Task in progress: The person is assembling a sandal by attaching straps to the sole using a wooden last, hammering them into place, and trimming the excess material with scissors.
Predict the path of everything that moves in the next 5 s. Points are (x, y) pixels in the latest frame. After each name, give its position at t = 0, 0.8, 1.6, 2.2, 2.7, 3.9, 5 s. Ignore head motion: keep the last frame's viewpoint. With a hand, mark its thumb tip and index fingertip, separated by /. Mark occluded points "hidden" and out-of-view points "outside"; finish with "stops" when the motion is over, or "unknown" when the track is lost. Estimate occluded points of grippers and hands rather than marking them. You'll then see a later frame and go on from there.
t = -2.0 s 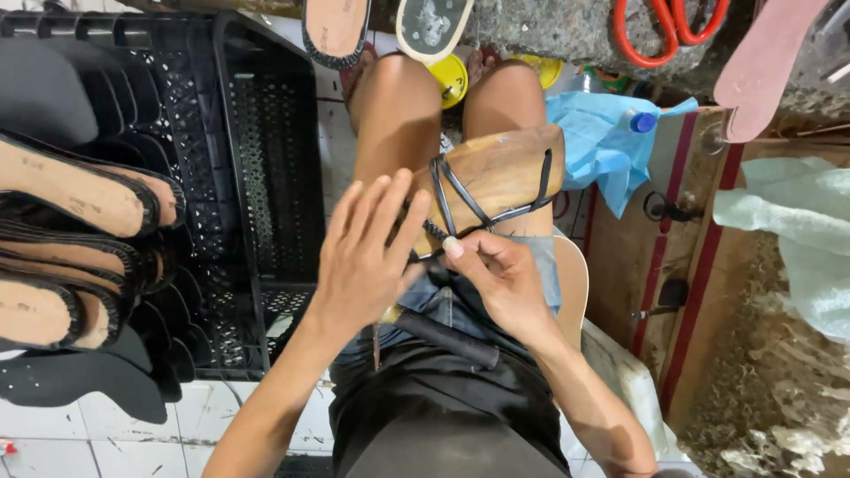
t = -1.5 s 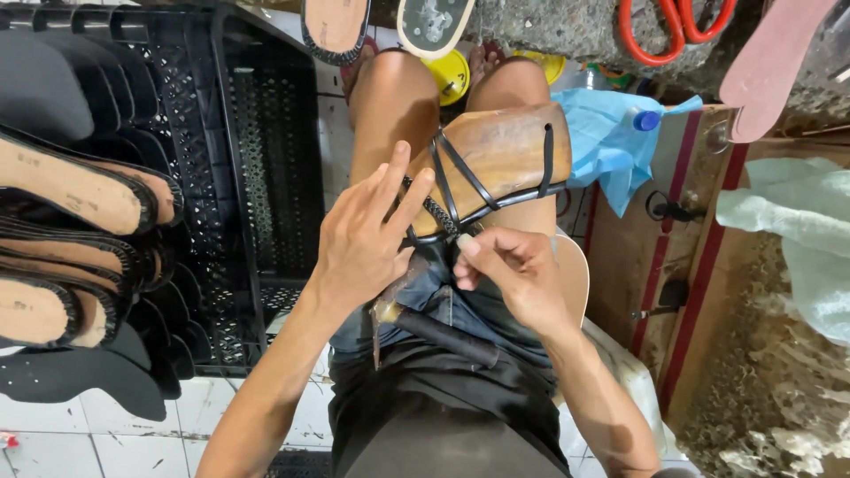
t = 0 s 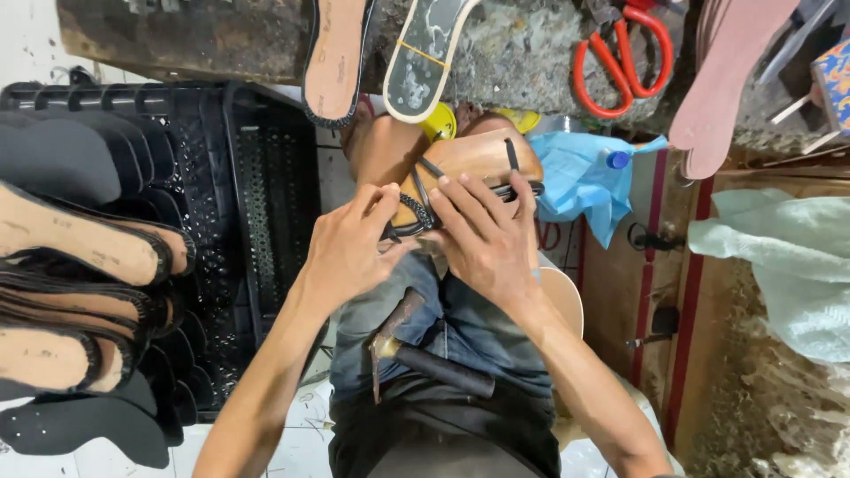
black-strapped sandal on wooden last: (458, 183) (483, 213) (453, 195) (439, 199) (434, 209) (448, 203) (464, 188)
cobbler's hammer: (414, 358) (404, 348) (526, 274) (507, 281) (554, 292) (734, 303) (555, 274)
left hand: (412, 243)/(394, 203) (442, 259)/(443, 185) (403, 209)/(412, 179) (392, 239)/(386, 195) (389, 235)/(386, 190) (420, 197)/(443, 164) (418, 221)/(447, 175)
right hand: (424, 229)/(431, 196) (423, 343)/(433, 332) (495, 287)/(508, 260) (495, 295)/(497, 252) (487, 302)/(494, 279) (600, 290)/(575, 284) (536, 301)/(523, 327)

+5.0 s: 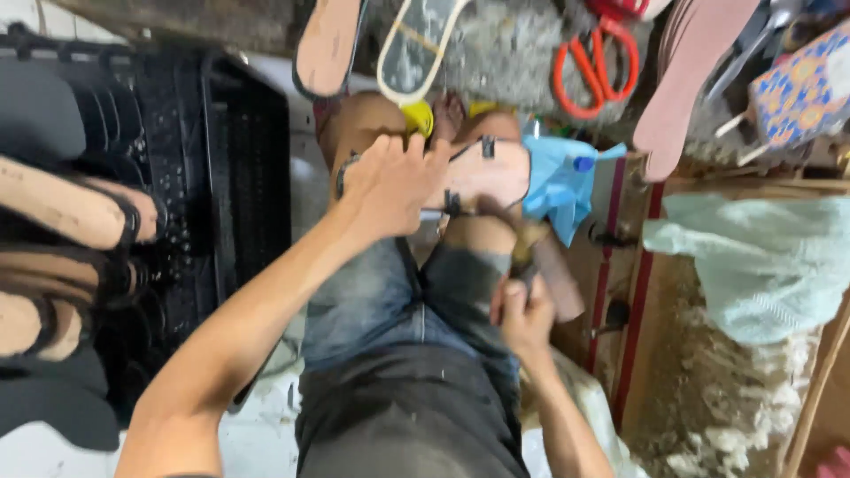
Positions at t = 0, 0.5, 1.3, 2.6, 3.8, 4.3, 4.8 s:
black-strapped sandal on wooden last: (445, 178) (430, 186) (393, 241) (411, 216) (404, 217) (407, 214) (414, 210)
cobbler's hammer: (529, 259) (479, 285) hidden (380, 333) stops
left hand: (400, 208)/(430, 164) (389, 213)/(428, 155) (345, 251)/(426, 219) outside outside outside outside
right hand: (511, 285)/(497, 311) (468, 302)/(477, 314) (438, 328)/(445, 292) (462, 226)/(468, 194) (455, 222)/(461, 193) (457, 216)/(464, 187) (474, 214)/(478, 181)

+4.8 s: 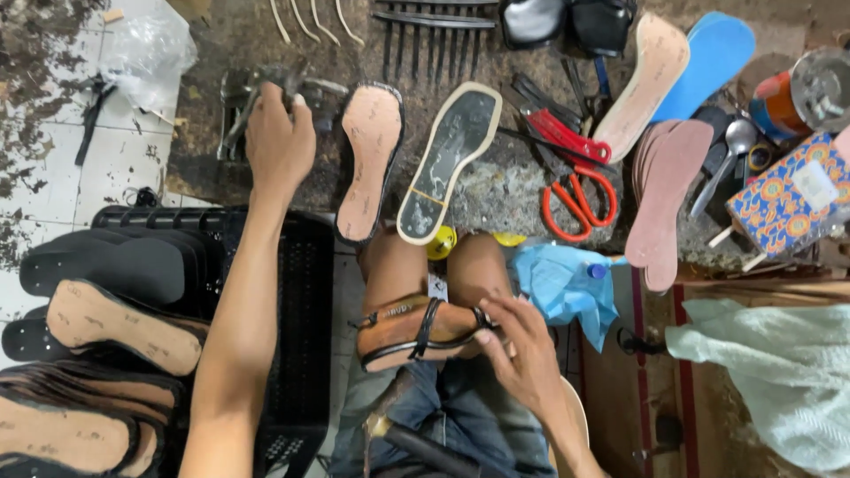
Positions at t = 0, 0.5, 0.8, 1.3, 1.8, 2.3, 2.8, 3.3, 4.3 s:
black-strapped sandal on wooden last: (429, 331) (452, 341) (439, 332) (450, 308) (453, 310) (453, 305) (451, 306) (445, 307) (454, 308)
metal shank strip: (248, 113) (474, 357) (445, 296) (441, 315) (439, 324) (446, 319) (444, 316) (437, 317) (446, 318)
left hand: (301, 100)/(294, 112) (453, 364)/(451, 331) (414, 359)/(404, 317) (411, 349)/(404, 303) (420, 355)/(408, 300) (406, 322)/(408, 296) stops
right hand: (481, 333)/(483, 304) (497, 364)/(492, 356) (487, 314)/(483, 305) (493, 322)/(487, 312) (482, 318)/(477, 310) (487, 318)/(483, 296) (477, 333)/(475, 317) (473, 316)/(474, 309) (479, 323)/(479, 308)

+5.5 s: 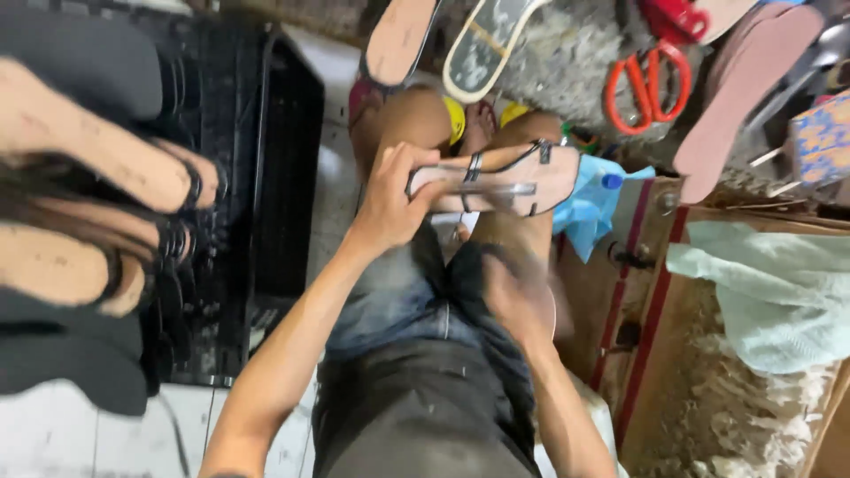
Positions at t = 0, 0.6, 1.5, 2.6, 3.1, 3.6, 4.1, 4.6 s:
black-strapped sandal on wooden last: (489, 182) (490, 184) (477, 201) stops
cobbler's hammer: (531, 285) (460, 281) (412, 322) stops
metal shank strip: (485, 190) (480, 200) hidden (463, 210) stops
pink sole piece: (741, 100) (741, 100) (763, 107) (630, 262) (527, 296) (506, 301) (518, 294) (592, 195)
left hand: (446, 186)/(434, 162) (450, 206)/(437, 188) (592, 214)/(586, 192) (548, 256)/(593, 232) (489, 301)/(514, 264) (474, 303)/(485, 269) (473, 300)/(480, 254) (452, 232)/(466, 182)
right hand: (507, 289)/(520, 265) (457, 300)/(467, 289) (694, 136)/(724, 146) (577, 283)/(620, 236) (522, 307)/(531, 293) (503, 316)/(508, 282) (506, 329)/(513, 262) (576, 250)/(615, 203)

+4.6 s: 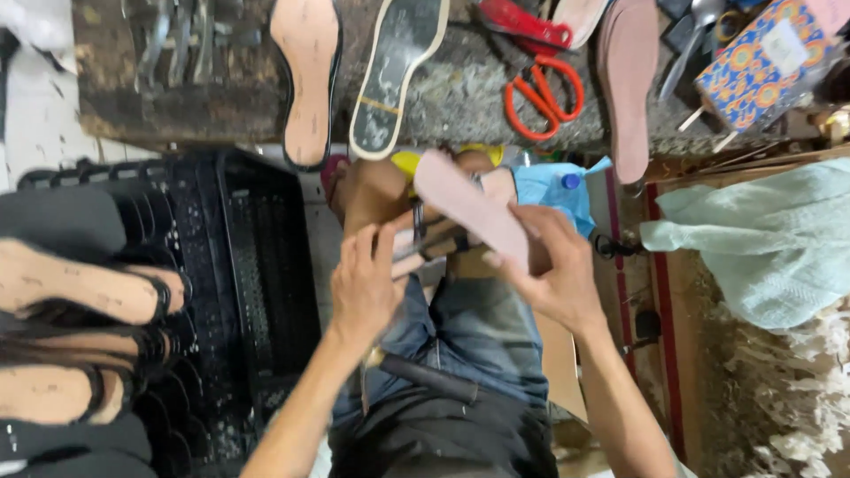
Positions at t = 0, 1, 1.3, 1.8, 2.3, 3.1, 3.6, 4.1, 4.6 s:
black-strapped sandal on wooden last: (438, 232) (437, 226) (434, 229) (438, 229) (430, 231) (431, 229) (433, 228) (436, 256) (440, 255)
cobbler's hammer: (405, 368) (405, 368) (405, 368) (405, 368) (405, 368) (403, 353) (530, 258) (579, 298) (502, 356)
pink sole piece: (478, 212) (405, 231) (409, 227) (409, 215) (410, 193) (427, 230) (420, 220) (438, 256) (421, 234)
left hand: (401, 275)/(390, 229) (398, 271)/(363, 214) (386, 253)/(380, 227) (388, 248)/(379, 225) (381, 246)/(373, 227) (401, 238)/(425, 192) (395, 237)/(420, 185) (433, 279)/(428, 213) (435, 259)/(392, 228)
right hand: (491, 264)/(511, 212) (446, 251)/(439, 215) (443, 250)/(440, 217) (443, 241)/(439, 204) (400, 200)/(376, 168) (402, 367)/(396, 329) (492, 262)/(487, 304) (542, 266)/(555, 242) (454, 323)/(453, 309)

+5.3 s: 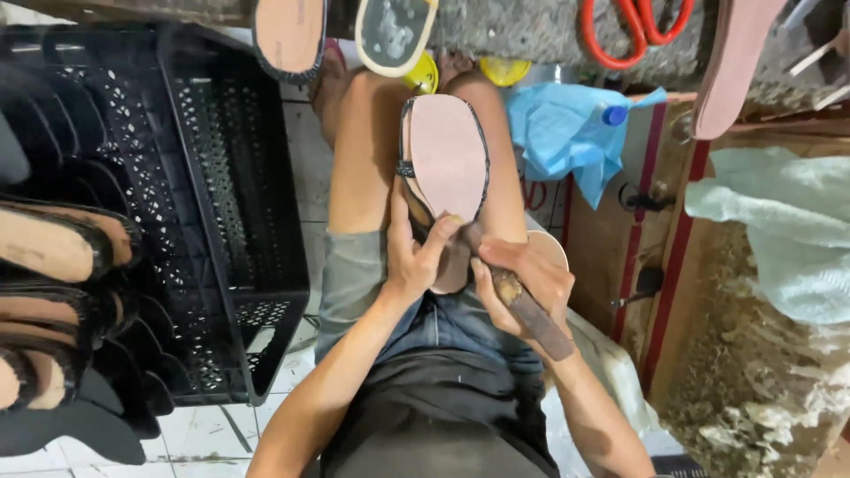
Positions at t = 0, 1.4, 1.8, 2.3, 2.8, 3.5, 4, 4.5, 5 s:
black-strapped sandal on wooden last: (444, 189) (434, 200) (433, 169) (421, 181) (423, 174) (400, 182) (402, 174) (413, 175) (442, 196)
cobbler's hammer: (511, 292) (554, 262) (517, 241) (476, 252) (526, 206) (454, 199) (426, 202) (430, 213) (485, 304)
pink sole piece: (448, 186) (438, 216) (434, 183) (423, 191) (422, 188) (394, 194) (374, 194) (361, 198) (447, 206)
left hand: (449, 218)/(395, 171) (401, 229)/(346, 188) (380, 188)/(358, 167) (352, 189)/(351, 168) (390, 211)/(353, 165) (386, 209)/(353, 162) (389, 210)/(355, 165) (394, 211)/(354, 169) (422, 236)/(446, 167)
right hand: (474, 268)/(477, 256) (514, 240)/(510, 228) (466, 227)/(467, 223) (414, 247)/(414, 229) (467, 200)/(469, 197) (381, 193)/(384, 188) (357, 203)/(364, 196) (359, 207)/(367, 197) (456, 330)/(462, 283)

